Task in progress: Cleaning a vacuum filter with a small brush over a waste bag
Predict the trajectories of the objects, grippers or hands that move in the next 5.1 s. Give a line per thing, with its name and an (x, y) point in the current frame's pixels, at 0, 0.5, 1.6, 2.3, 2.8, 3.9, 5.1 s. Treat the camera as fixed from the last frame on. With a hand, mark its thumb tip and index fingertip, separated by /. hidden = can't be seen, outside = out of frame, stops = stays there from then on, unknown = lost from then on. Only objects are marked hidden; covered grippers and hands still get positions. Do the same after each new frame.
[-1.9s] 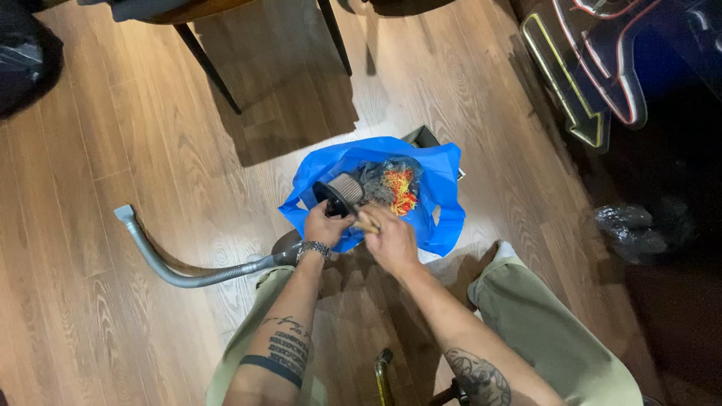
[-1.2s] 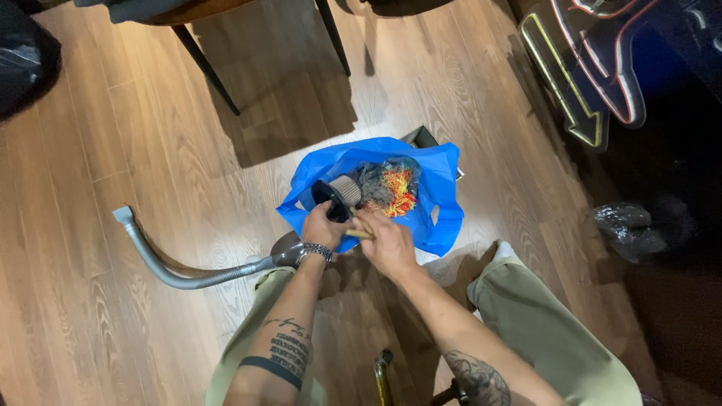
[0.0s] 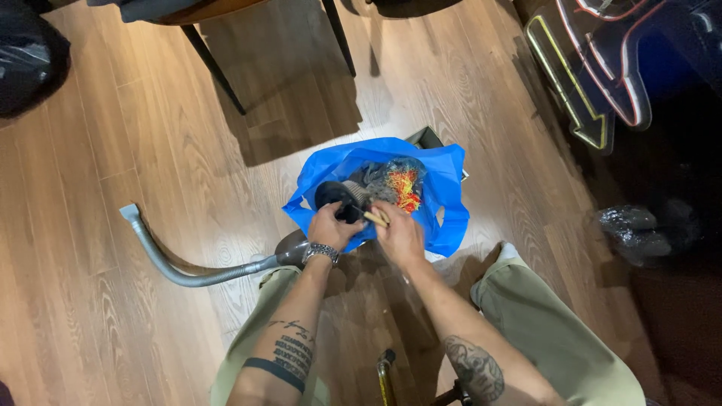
small wooden-handled brush and pick: (376, 217) (413, 200) (382, 222) (380, 216) (381, 217) (369, 218) (371, 222)
left hand: (364, 225)/(341, 207) (343, 192)/(344, 206) (354, 208)/(343, 210) (357, 217)/(350, 211) (349, 200)/(348, 205) (347, 200)/(340, 209) (353, 217)/(342, 213)
right hand: (375, 212)/(373, 207) (400, 192)/(402, 196) (376, 218)/(374, 208) (378, 212)/(377, 205) (377, 218)/(370, 204) (371, 214)/(367, 206) (368, 215)/(367, 208)

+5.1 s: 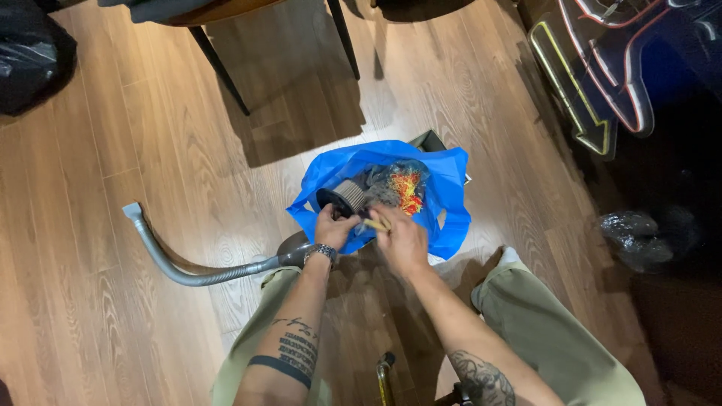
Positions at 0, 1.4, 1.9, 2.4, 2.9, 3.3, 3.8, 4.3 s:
small wooden-handled brush and pick: (376, 223) (388, 225) (380, 220) (384, 214) (373, 222) (369, 220) (411, 193) (464, 217)
left hand: (358, 218)/(347, 214) (352, 197)/(348, 214) (360, 203)/(350, 211) (364, 216)/(349, 212) (350, 197)/(349, 214) (352, 201)/(348, 217) (351, 204)/(345, 221) (356, 207)/(348, 224)
right hand: (373, 216)/(373, 210) (384, 226)/(380, 217) (378, 223)/(373, 210) (383, 219)/(378, 204) (380, 223)/(373, 211) (377, 225)/(371, 212) (413, 189)/(404, 187) (432, 217)/(455, 232)

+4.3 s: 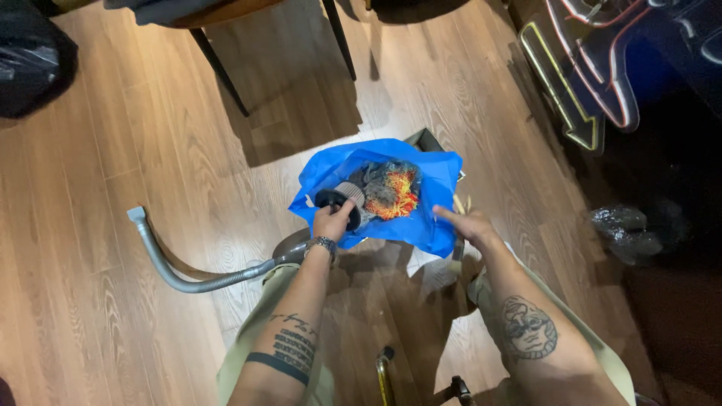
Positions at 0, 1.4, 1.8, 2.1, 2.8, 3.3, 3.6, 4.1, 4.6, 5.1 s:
small wooden-handled brush and pick: (461, 211) (452, 150) (404, 177) (407, 176) (384, 213) (382, 205) (381, 203) (384, 204) (376, 212) (379, 202)
left hand: (355, 203)/(347, 219) (365, 202)/(357, 218) (365, 199)/(358, 216) (366, 198)/(360, 215) (367, 199)/(363, 213) (368, 204)/(356, 207) (372, 207)/(354, 206) (347, 188)/(340, 205) (353, 193)/(344, 204) (359, 200)/(347, 205)
right hand: (430, 211)/(452, 226) (448, 135)/(436, 145) (406, 187)/(398, 172) (411, 185)/(400, 160) (389, 221)/(381, 202) (389, 214)/(382, 195) (386, 212)/(381, 195) (390, 213)/(382, 196) (376, 218)/(368, 202) (384, 213)/(378, 194)

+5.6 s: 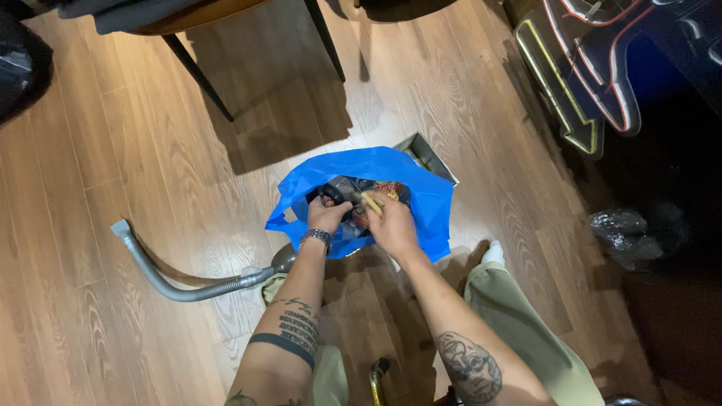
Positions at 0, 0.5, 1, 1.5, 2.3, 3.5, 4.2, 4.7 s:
pleated vacuum filter with black cap: (335, 194) (342, 192) (347, 189) (348, 188) (350, 189) (348, 195) (345, 189) (341, 191)
small wooden-handled brush and pick: (372, 203) (371, 197) (380, 192) (379, 198) (388, 192) (382, 201) (376, 209) (378, 215)
left hand: (352, 205)/(336, 202) (357, 208)/(342, 202) (366, 209)/(348, 200) (368, 208)/(348, 203) (363, 189)/(353, 202) (349, 182)/(353, 206) (354, 190)/(350, 204) (349, 191)/(344, 201)
right hand: (366, 209)/(361, 197) (373, 206)/(365, 190) (384, 199)/(378, 185) (377, 204)/(372, 191) (396, 200)/(385, 188) (385, 203)/(380, 191) (380, 213)/(377, 200) (384, 214)/(375, 197)

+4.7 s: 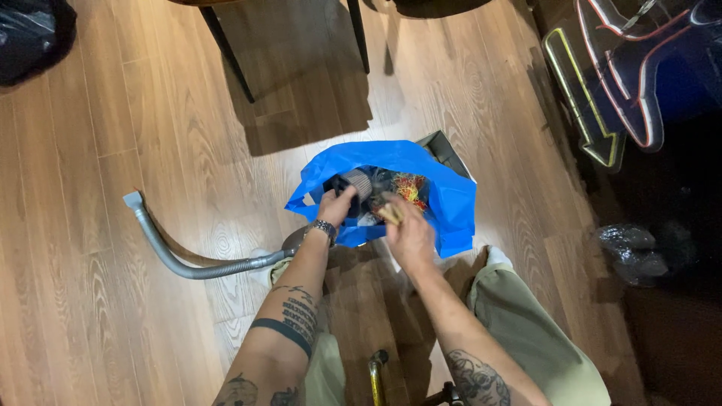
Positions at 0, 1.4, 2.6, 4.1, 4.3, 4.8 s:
small wooden-handled brush and pick: (388, 213) (391, 204) (385, 208) (388, 201) (412, 197) (414, 183)
left hand: (359, 187)/(352, 198) (363, 196)/(356, 197) (372, 210)/(361, 203) (363, 193)/(358, 202) (348, 186)/(346, 203) (338, 181)/(341, 195)
right hand: (394, 213)/(387, 196) (392, 206)/(391, 191) (384, 211)/(379, 198) (386, 207)/(381, 193) (405, 196)/(401, 186) (418, 179)/(409, 181)

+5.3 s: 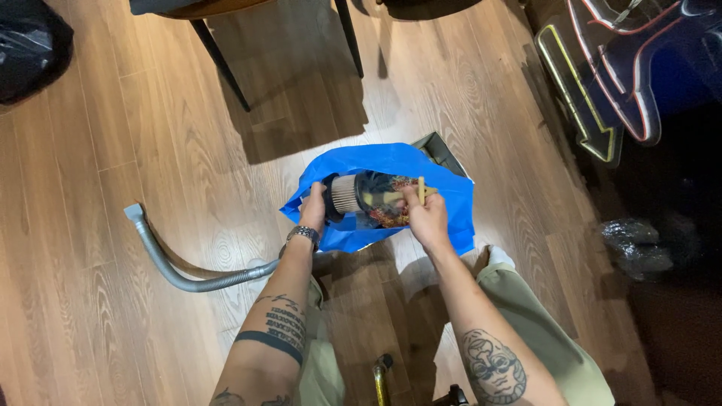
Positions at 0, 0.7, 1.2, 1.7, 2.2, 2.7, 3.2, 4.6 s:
small wooden-handled brush and pick: (406, 195) (409, 186) (389, 212) (374, 223) (376, 217) (380, 215) (382, 213) (395, 199)
left hand: (328, 184)/(329, 198) (334, 184)/(334, 194) (358, 202)/(350, 204) (366, 213)/(353, 206) (366, 219)/(352, 207) (362, 223)/(348, 209) (364, 225)/(352, 211) (357, 232)/(347, 216)
right hand: (408, 190)/(399, 194) (413, 186)/(406, 182) (390, 214)/(390, 199) (370, 220)/(370, 210) (380, 218)/(377, 206) (384, 218)/(383, 203) (382, 217)/(377, 200) (395, 206)/(387, 193)

